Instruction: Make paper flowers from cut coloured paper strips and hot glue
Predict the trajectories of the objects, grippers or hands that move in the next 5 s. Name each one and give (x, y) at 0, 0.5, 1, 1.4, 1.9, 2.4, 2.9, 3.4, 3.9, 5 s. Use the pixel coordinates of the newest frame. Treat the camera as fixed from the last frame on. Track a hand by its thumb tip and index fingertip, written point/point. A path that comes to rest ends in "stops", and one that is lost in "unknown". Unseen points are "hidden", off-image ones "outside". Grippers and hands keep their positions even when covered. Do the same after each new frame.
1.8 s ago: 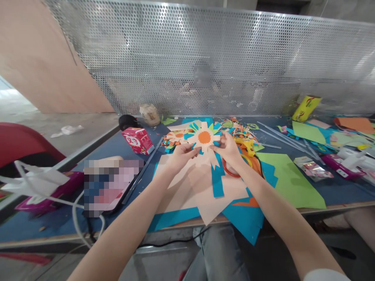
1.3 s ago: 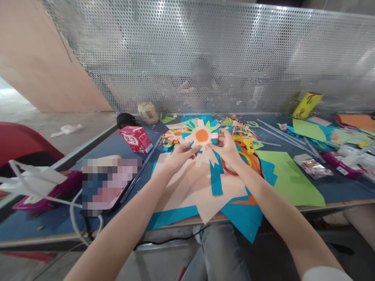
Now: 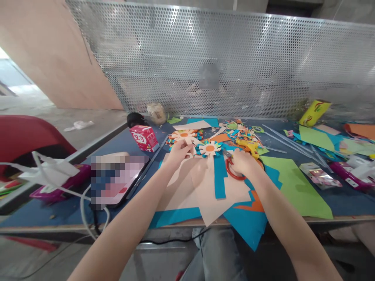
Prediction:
peach paper strip: (188, 140) (192, 140) (189, 137) (201, 148) (205, 143) (202, 147) (172, 128) (177, 131) (179, 128) (180, 128)
scissors with red and yellow handles: (232, 160) (238, 147) (227, 146) (211, 144) (208, 145) (208, 148) (199, 156) stops
left hand: (196, 145)/(194, 144) (195, 142)/(190, 141) (196, 140)/(190, 138) (208, 150)/(204, 140) (206, 148)/(204, 147) (208, 152)/(207, 155) (183, 129)/(181, 134) (190, 134)/(186, 139) (189, 133)/(185, 140) (186, 132)/(184, 138)
right hand: (231, 162)/(235, 155) (244, 153)/(248, 143) unknown

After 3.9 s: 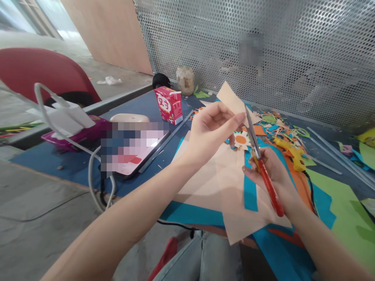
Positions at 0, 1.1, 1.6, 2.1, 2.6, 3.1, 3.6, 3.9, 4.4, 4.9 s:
peach paper strip: (233, 101) (235, 101) (231, 100) (233, 100) (233, 99) (231, 100) (232, 100) (234, 101) (224, 100) (236, 101)
left hand: (248, 113)/(234, 123) (245, 110)/(234, 119) (245, 109)/(232, 120) (244, 109)/(232, 119) (244, 110)/(231, 121) (244, 109)/(231, 119) (245, 111)/(232, 120) (244, 112)/(233, 121) (229, 103)/(222, 114) (242, 107)/(227, 118)

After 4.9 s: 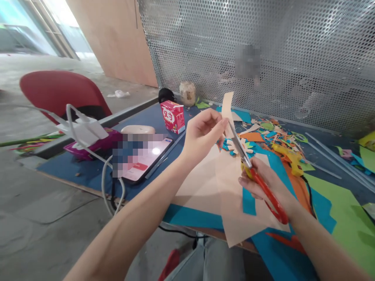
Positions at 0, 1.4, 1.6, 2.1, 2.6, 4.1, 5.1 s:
peach paper strip: (227, 114) (225, 114) (225, 115) (224, 117) (223, 119) (219, 117) (231, 141)
scissors with red and yellow handles: (248, 164) (243, 166) (244, 166) (245, 167) (243, 170) hidden (269, 163)
left hand: (232, 119)/(222, 128) (227, 118)/(219, 131) (228, 118)/(218, 131) (223, 117)/(217, 132) (221, 116)/(213, 133) (220, 116)/(219, 124) (231, 143)/(227, 147)
right hand: (234, 182)/(249, 176) (235, 180)/(247, 179) (234, 181)/(247, 179) (234, 188)/(247, 180) (232, 191)/(247, 183) unknown

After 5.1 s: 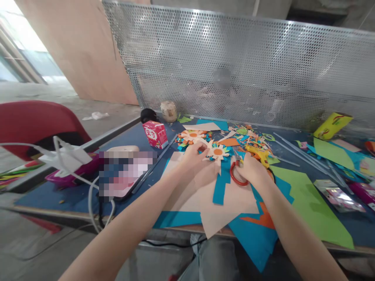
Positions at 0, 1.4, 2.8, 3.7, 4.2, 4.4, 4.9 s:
yellow hot glue gun: (260, 155) (259, 153) (240, 136) stops
right hand: (239, 163)/(245, 159) (258, 159)/(261, 158) (241, 150)/(248, 139) stops

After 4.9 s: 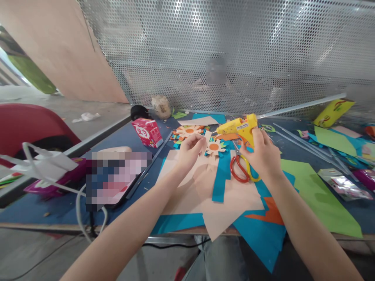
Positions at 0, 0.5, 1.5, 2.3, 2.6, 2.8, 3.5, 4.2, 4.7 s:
peach paper flower with orange centre and green loops: (214, 147) (214, 147) (214, 147) (208, 146) (206, 140) (210, 138) (233, 137) (232, 138) (230, 140)
peach paper strip: (207, 140) (206, 140) (199, 136) (204, 139) (204, 137) (210, 140) (211, 139) (217, 141) (216, 143)
yellow hot glue gun: (241, 127) (239, 129) (269, 148) stops
left hand: (205, 139)/(204, 145) (205, 138)/(203, 145) (200, 135)/(199, 136) (202, 137)/(202, 137) (203, 134)/(204, 136) (210, 140)/(210, 143) (209, 140)/(208, 141) (218, 148)/(212, 150) (217, 149)/(211, 155)
right hand: (244, 144)/(249, 131) (242, 145)/(246, 133) (241, 141)/(242, 138) (218, 137)/(215, 136) (219, 129)/(218, 128) (224, 127)/(225, 125) (229, 140)/(234, 138) (232, 141)/(236, 137) (229, 143)/(234, 136)

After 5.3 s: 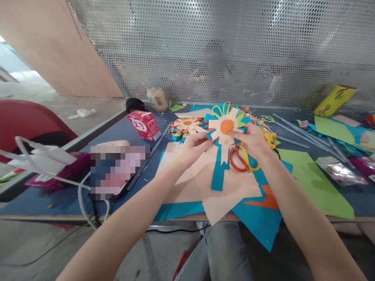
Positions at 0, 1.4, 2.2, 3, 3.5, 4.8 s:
peach paper flower with orange centre and green loops: (227, 126) (225, 131) (222, 132) (217, 130) (222, 129) (236, 113)
left hand: (214, 141)/(211, 147) (218, 142)/(212, 149) (217, 144)/(212, 148) (217, 141)/(210, 148) (210, 131)/(213, 140) (224, 148)/(227, 148)
right hand: (228, 132)/(232, 127) (227, 136)/(242, 137) (224, 138)/(231, 124) (219, 142)/(224, 133) (227, 134)/(229, 131) (243, 124)/(245, 123)

